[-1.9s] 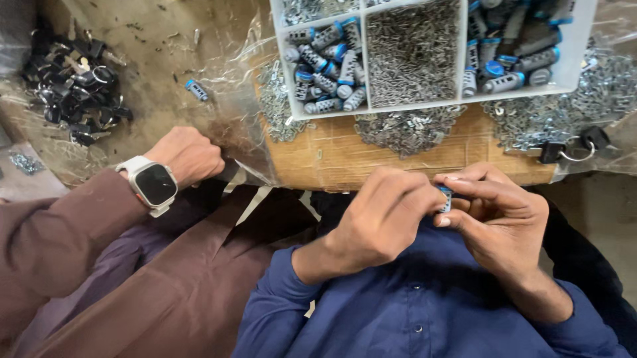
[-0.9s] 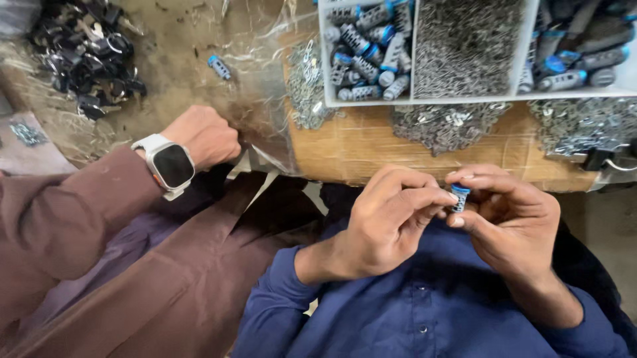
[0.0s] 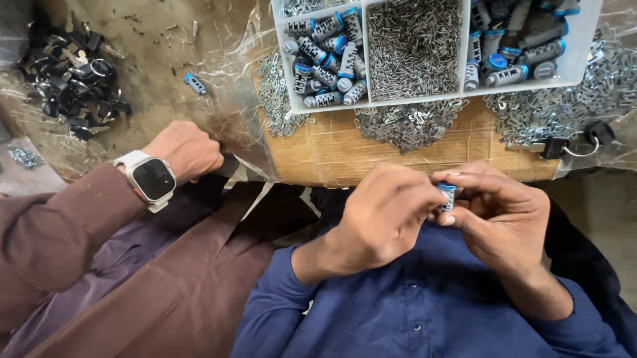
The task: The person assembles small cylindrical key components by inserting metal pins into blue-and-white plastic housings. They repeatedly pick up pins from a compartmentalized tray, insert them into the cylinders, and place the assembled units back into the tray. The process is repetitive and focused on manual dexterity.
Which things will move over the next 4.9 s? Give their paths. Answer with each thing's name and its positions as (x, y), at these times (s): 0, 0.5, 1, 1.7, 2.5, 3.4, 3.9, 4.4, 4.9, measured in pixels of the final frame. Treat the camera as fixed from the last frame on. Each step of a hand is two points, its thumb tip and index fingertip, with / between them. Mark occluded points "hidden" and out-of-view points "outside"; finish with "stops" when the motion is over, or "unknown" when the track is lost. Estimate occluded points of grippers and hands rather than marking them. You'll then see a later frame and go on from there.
grey lock cylinder with blue cap: (447, 196) (448, 202) (429, 196) (422, 212) (445, 197) (451, 200) (459, 215) outside (448, 192)
pair of black-headed keys on a ring: (578, 142) (578, 142) (578, 142) (578, 142) (578, 142) (578, 142) (578, 142) (593, 175) (381, 181)
left hand: (429, 200)/(437, 193) (399, 187)/(397, 164) (405, 209)/(412, 201) (338, 187)/(332, 168) (417, 204)/(421, 196) (384, 195)/(388, 189) (450, 236)/(465, 220) (594, 187)/(600, 159) (414, 197)/(400, 185)
right hand: (444, 215)/(452, 182) (444, 217)/(450, 188) (425, 215)/(430, 181) (421, 225)/(422, 195) (442, 216)/(452, 185) (447, 217)/(455, 187) (456, 232)/(462, 201) outside (455, 185)/(456, 175)

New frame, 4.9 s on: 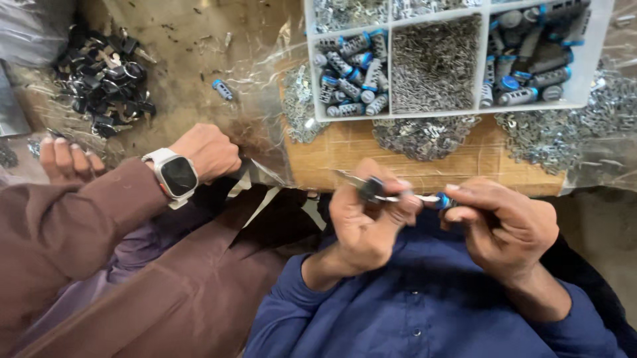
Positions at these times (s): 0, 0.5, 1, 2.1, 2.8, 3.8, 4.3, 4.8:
grey lock cylinder with blue cap: (447, 202) (431, 227) (432, 245) hidden hidden hidden hidden hidden
pair of black-headed keys on a ring: (383, 192) (403, 241) (426, 268) hidden hidden hidden hidden hidden
grey lock cylinder with blue cap: hidden hidden hidden (500, 0) (475, 44) (466, 51) (485, 19) (484, 26)
left hand: (415, 204)/(403, 193) (396, 234)/(418, 224) (411, 258)/(428, 251) (431, 62)/(425, 56) (455, 39)/(443, 34) (444, 56)/(437, 35) (446, 41)/(441, 27) (451, 43)/(444, 30)
right hand: (453, 195)/(454, 186) (444, 224)/(435, 218) (431, 243)/(422, 223) outside (468, 65)/(492, 29) (466, 66)/(486, 32) (475, 49)/(514, 2) (478, 53)/(515, 11)

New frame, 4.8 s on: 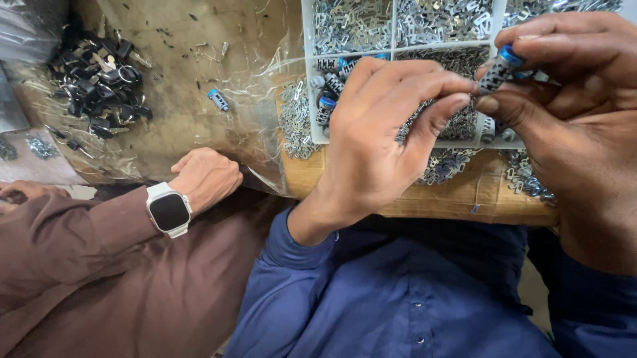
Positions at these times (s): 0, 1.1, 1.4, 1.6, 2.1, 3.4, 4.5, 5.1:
grey lock cylinder with blue cap: (499, 70) (490, 79) (489, 90) (485, 90) (492, 102) (488, 85) (635, 283) outside
left hand: (465, 93)/(458, 81) (466, 87)/(456, 76) (468, 94)/(455, 87) (468, 97)/(453, 91) (475, 107)/(456, 101) (441, 106)/(442, 84) outside (607, 243)/(618, 233)
right hand: (490, 95)/(533, 60) (478, 94)/(526, 60) (474, 105)/(518, 73) (471, 105)/(513, 79) (479, 111)/(522, 93) (486, 101)/(511, 73) (619, 292)/outside outside

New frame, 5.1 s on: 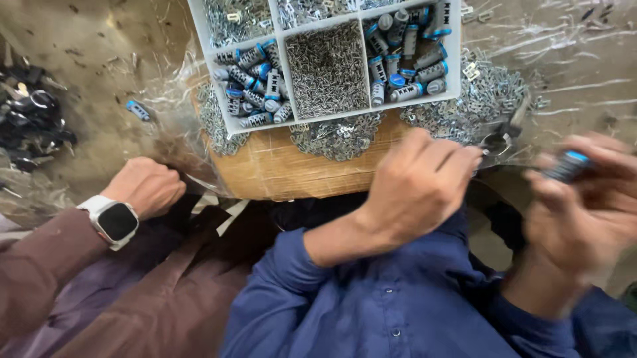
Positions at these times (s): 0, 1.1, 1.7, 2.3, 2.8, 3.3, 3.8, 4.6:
grey lock cylinder with blue cap: (566, 167) (376, 209) (359, 201) (349, 230) (369, 215) (377, 211) (374, 214) (387, 221)
left hand: (474, 167)/(477, 155) (322, 191)/(318, 166) (303, 198)/(302, 189) (331, 233)/(327, 215) (311, 200)/(312, 192) (357, 219)/(365, 206) (343, 229)/(361, 216) (377, 218)/(370, 208)
right hand: (529, 181)/(575, 167) (375, 221)/(378, 193) (360, 218)/(362, 189) (357, 241)/(351, 215) (370, 228)/(373, 199) (378, 227)/(383, 199) (371, 234)/(374, 206) (384, 239)/(393, 206)

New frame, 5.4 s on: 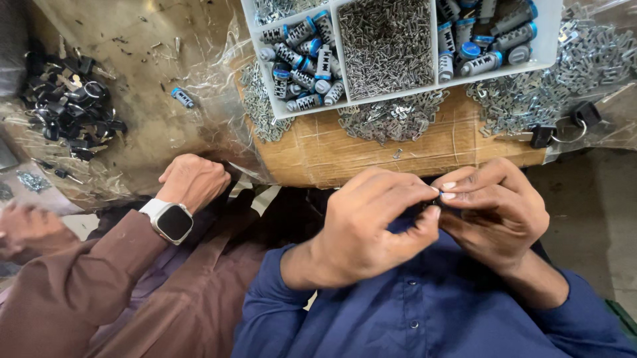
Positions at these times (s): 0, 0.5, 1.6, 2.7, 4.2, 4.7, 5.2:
grey lock cylinder with blue cap: (437, 199) (441, 198) (510, 202) (403, 198) (399, 208) (407, 200) (428, 191)
left hand: (430, 210)/(430, 194) (434, 203)/(431, 200) (472, 183)/(477, 148) (373, 213)/(377, 208) (324, 174)/(295, 135) (319, 191)/(314, 175) (406, 211)/(411, 204)
right hand: (431, 208)/(455, 197) (434, 205)/(452, 190) (496, 220)/(516, 190) (404, 218)/(403, 190) (398, 219)/(397, 191) (409, 216)/(410, 183) (426, 213)/(430, 185)

